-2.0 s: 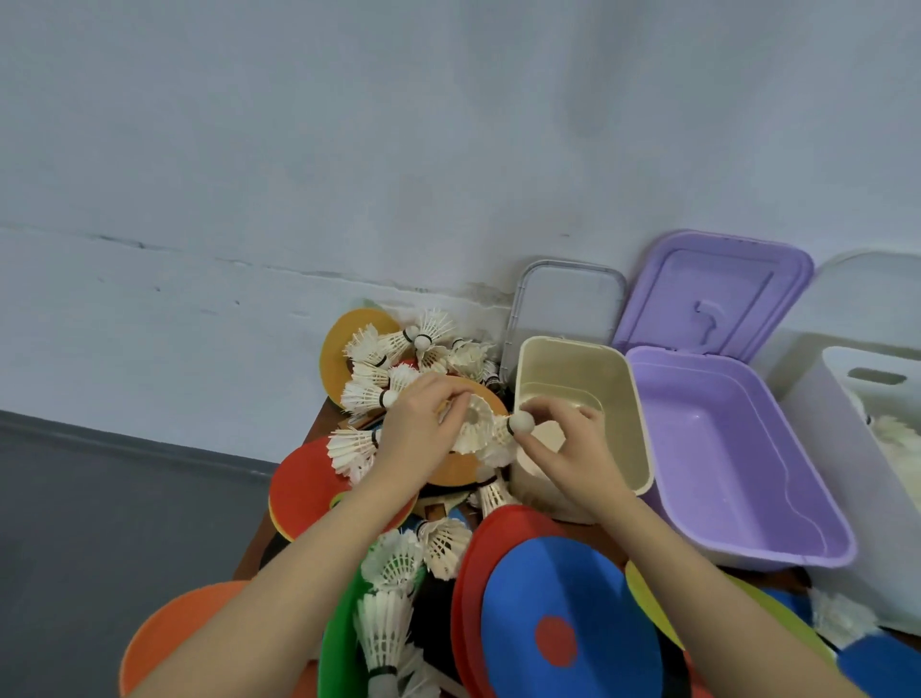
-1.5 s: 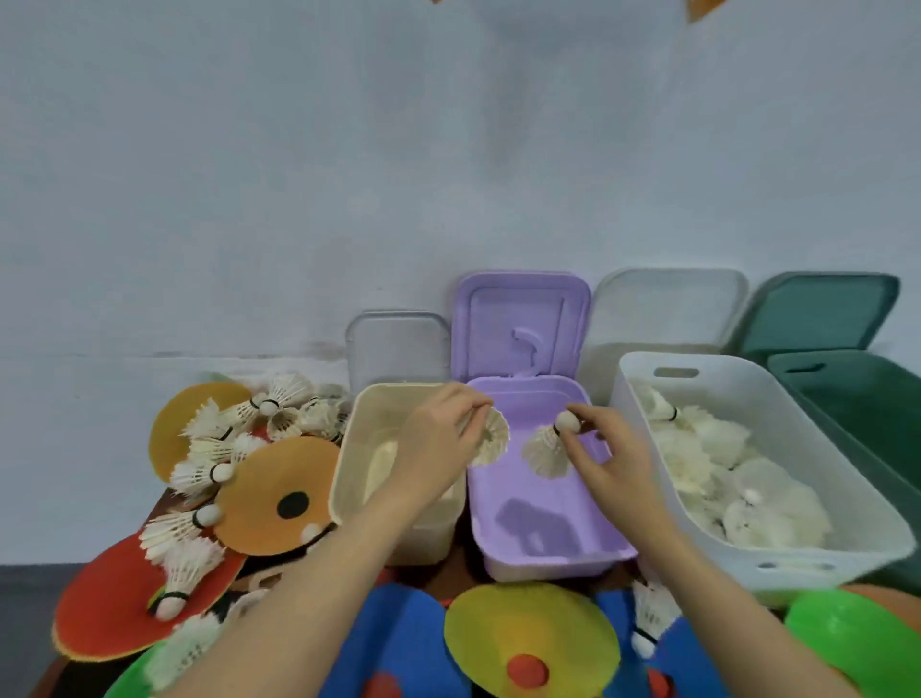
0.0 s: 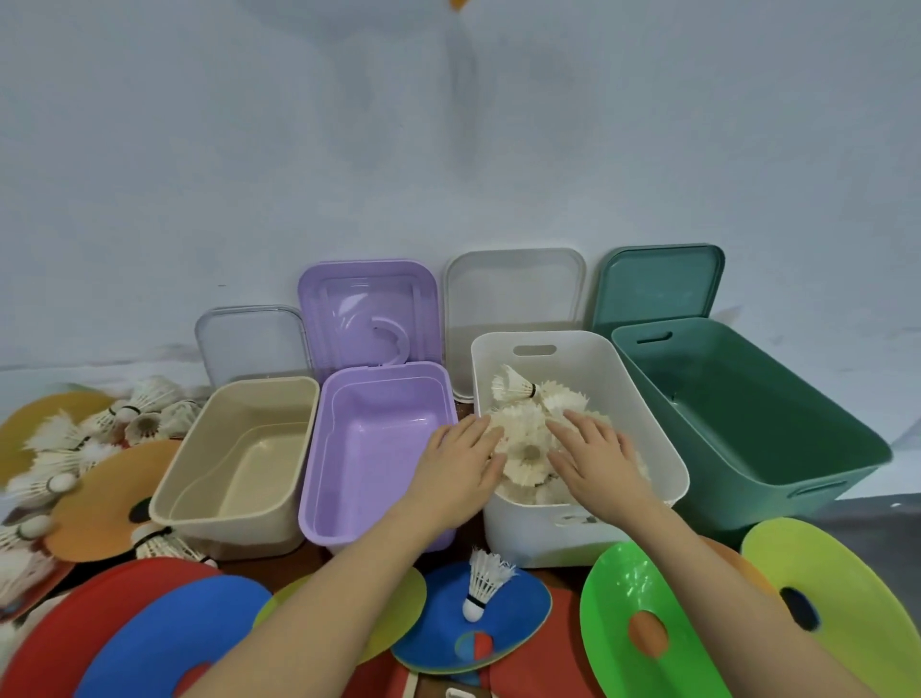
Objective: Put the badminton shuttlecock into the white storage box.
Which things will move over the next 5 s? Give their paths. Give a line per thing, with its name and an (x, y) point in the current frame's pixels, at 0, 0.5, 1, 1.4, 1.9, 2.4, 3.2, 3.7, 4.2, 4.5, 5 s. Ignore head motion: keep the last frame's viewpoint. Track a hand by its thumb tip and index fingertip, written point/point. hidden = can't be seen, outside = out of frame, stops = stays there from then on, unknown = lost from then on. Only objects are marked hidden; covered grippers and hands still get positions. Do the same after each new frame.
white feather shuttlecock: (20, 534) (20, 534) (20, 534) (20, 534) (20, 535) (24, 548) (198, 388) (513, 367) (528, 374) (529, 378) hidden
white feather shuttlecock: (19, 574) (19, 574) (19, 574) (19, 574) (19, 574) (76, 506) (280, 415) (555, 377) (563, 385) (559, 385) hidden
left hand: (507, 448)/(503, 420) (294, 468)/(304, 439) (27, 533)/(51, 496) outside/(9, 493) (12, 526)/(34, 507) (28, 548)/(43, 516) (197, 409)/(213, 376) (517, 378)/(513, 350) (533, 390)/(532, 379) (517, 383)/(513, 358) (397, 392)/(401, 375)
right hand: (551, 443)/(548, 413) (369, 451)/(372, 444) (78, 522)/(107, 509) (26, 528)/(40, 512) (18, 537)/(11, 539) (64, 507)/(53, 510) (291, 404)/(278, 392) (576, 362)/(570, 347) (571, 404)/(565, 385) (570, 387)/(566, 366) (457, 391)/(450, 381)

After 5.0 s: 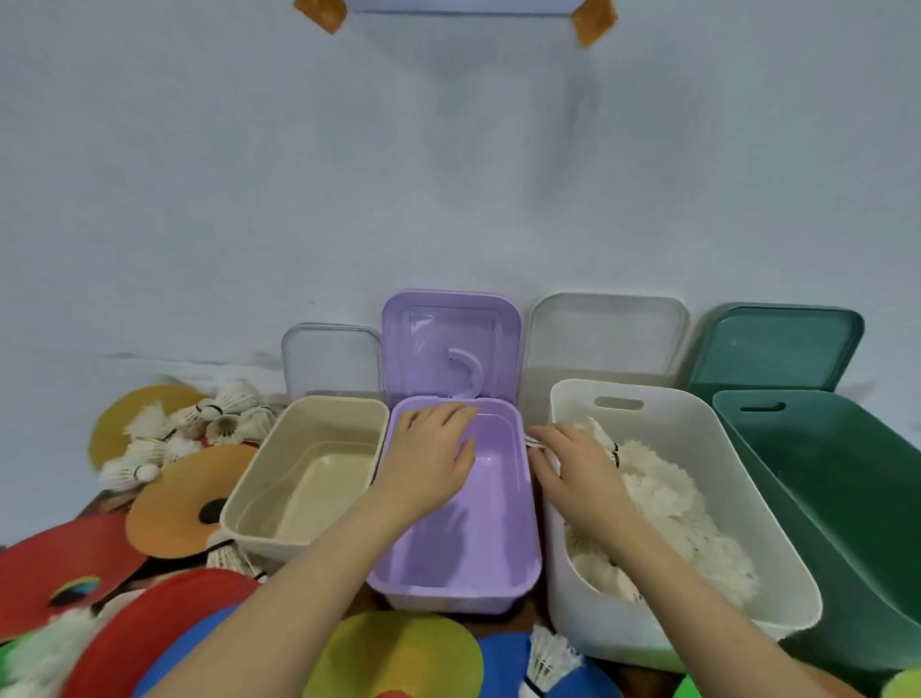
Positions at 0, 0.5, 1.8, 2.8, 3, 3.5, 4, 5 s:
white feather shuttlecock: (128, 470) (128, 470) (138, 442) (440, 415) (547, 407) (638, 409) (622, 447) hidden
pair of white shuttlecocks: (256, 425) hidden (241, 414) (501, 416) (598, 408) (674, 425) (642, 452) hidden
left hand: (468, 442)/(472, 421) (222, 421)/(244, 399) (132, 444)/(147, 437) (446, 427)/(443, 407) (558, 422)/(548, 400) (651, 420)/(646, 398) (623, 438)/(617, 428) (279, 476)/(304, 447)
right hand: (534, 450)/(524, 434) (299, 434)/(300, 421) (240, 408)/(242, 412) (529, 431)/(525, 425) (630, 419)/(625, 415) (695, 427)/(689, 421) (652, 451)/(649, 429) (345, 482)/(361, 472)

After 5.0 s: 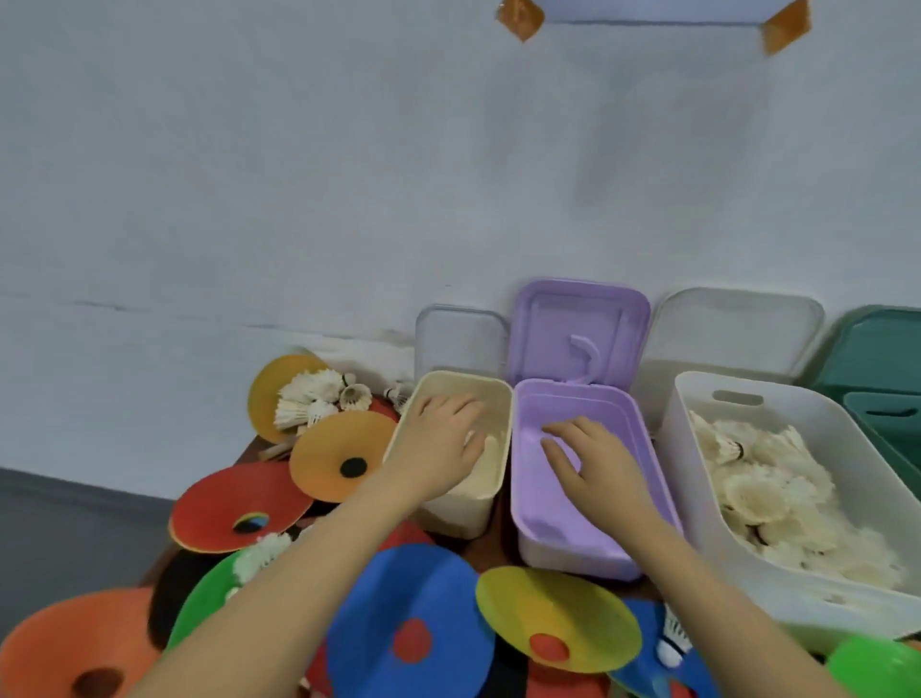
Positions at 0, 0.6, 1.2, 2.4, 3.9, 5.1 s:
white feather shuttlecock: (262, 557) (262, 557) (267, 553) (623, 438) (778, 520) hidden
white feather shuttlecock: (314, 539) (314, 539) (308, 543) (682, 471) (852, 542) hidden
left hand: (487, 430)/(486, 410) (254, 536)/(267, 512) (279, 541)/(285, 540) (620, 426)/(614, 427) (772, 530)/(762, 489) (310, 543)/(330, 517)
right hand: (545, 440)/(540, 436) (292, 537)/(308, 517) (310, 513)/(305, 517) (717, 452)/(710, 450) (822, 556)/(786, 523) (363, 565)/(363, 548)

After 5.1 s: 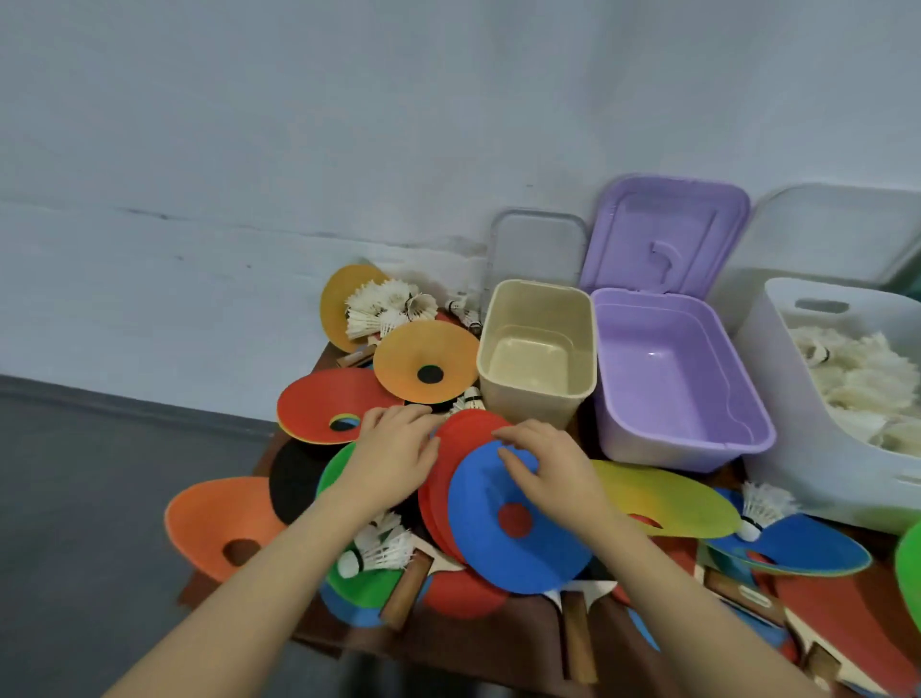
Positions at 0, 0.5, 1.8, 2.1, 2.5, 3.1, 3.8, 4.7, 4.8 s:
white feather shuttlecock: (377, 530) (377, 530) (309, 410) (421, 372) (664, 348) (891, 343) (825, 376) stops
white feather shuttlecock: (380, 553) (380, 553) (378, 477) (489, 433) (740, 390) outside (890, 398) hidden hidden
left hand: (440, 431)/(451, 410) (387, 516)/(386, 465) (331, 444)/(318, 380) (450, 410)/(427, 346) (704, 385)/(647, 316) (911, 381)/(884, 308) (818, 371)/(794, 337) (649, 355)/(617, 328) (597, 341)/(577, 315)
right hand: (500, 448)/(490, 436) (427, 483)/(427, 470) (358, 489)/(357, 468) (486, 439)/(484, 412) (748, 402)/(728, 377) outside (889, 408)/(869, 386) (722, 370)/(698, 363) (677, 355)/(655, 349)

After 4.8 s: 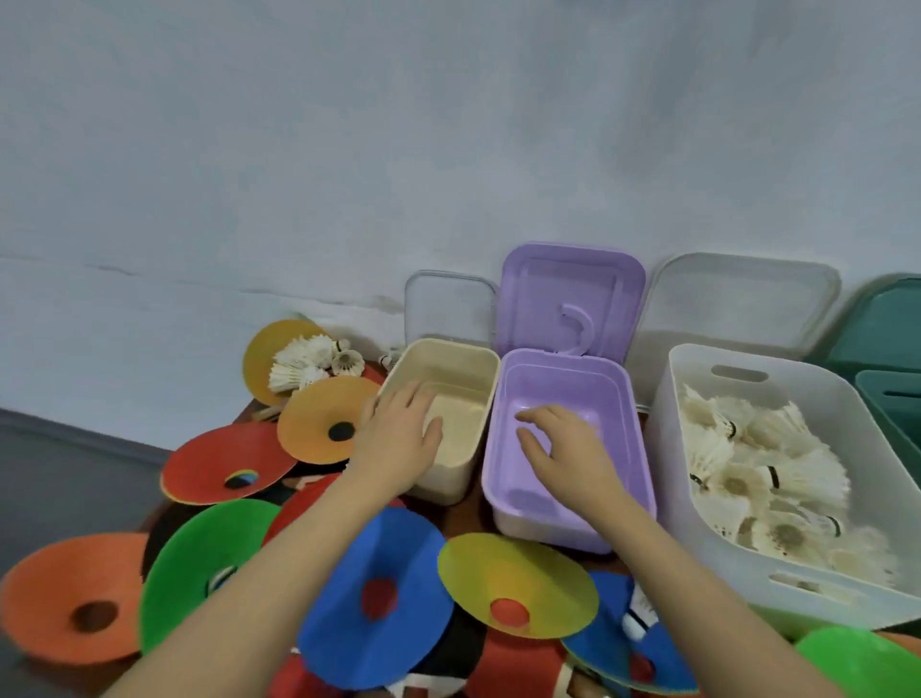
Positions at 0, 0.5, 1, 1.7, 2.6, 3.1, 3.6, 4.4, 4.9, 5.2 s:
white feather shuttlecock: hidden (313, 352) (313, 352) (304, 308) (591, 339) (727, 371) (695, 406) hidden hidden hidden
white feather shuttlecock: hidden (319, 345) (319, 345) (321, 323) (650, 380) (831, 401) (785, 411) hidden hidden hidden
left hand: (441, 412)/(437, 382) (286, 348)/(293, 332) (292, 341)/(296, 336) (284, 300)/(292, 304) (589, 336)/(586, 341) (739, 370)/(732, 377) (721, 393)/(706, 382) (623, 369)/(614, 363) (400, 348)/(404, 350) (322, 338)/(330, 335)
right hand: (520, 430)/(514, 421) (346, 339)/(347, 334) (325, 331)/(336, 329) (343, 306)/(339, 308) (680, 362)/(673, 358) (859, 386)/(848, 386) (759, 422)/(749, 393) (699, 377)/(687, 359) (473, 344)/(473, 337) (378, 330)/(380, 326)

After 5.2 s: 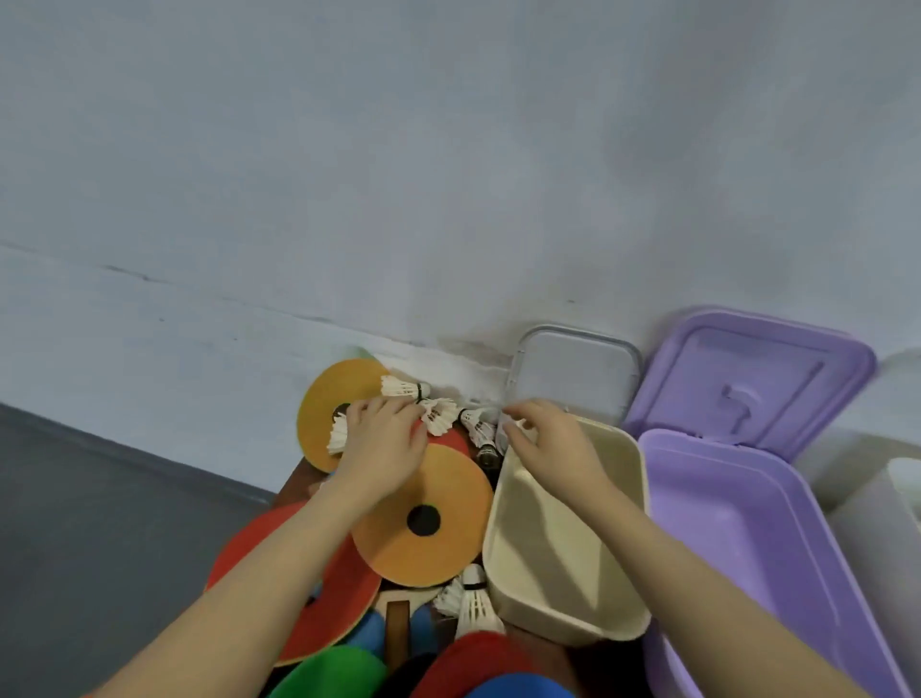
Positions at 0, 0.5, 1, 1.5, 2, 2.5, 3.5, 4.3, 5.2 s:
white feather shuttlecock: (386, 442) (389, 437) (383, 419) (434, 384) (784, 452) outside outside hidden hidden
white feather shuttlecock: (440, 416) (430, 411) (423, 408) (486, 379) (824, 483) outside outside hidden hidden
left hand: (422, 419)/(424, 408) (396, 426)/(393, 416) (385, 407)/(383, 411) (434, 370)/(432, 372) (777, 449)/(771, 445) outside outside (735, 492)/(693, 465) (367, 420)/(371, 400)
right hand: (504, 419)/(499, 407) (427, 408)/(435, 394) (416, 401)/(424, 389) (485, 386)/(490, 370) (867, 512)/(846, 478) outside outside (818, 497)/(791, 479) (429, 412)/(446, 387)

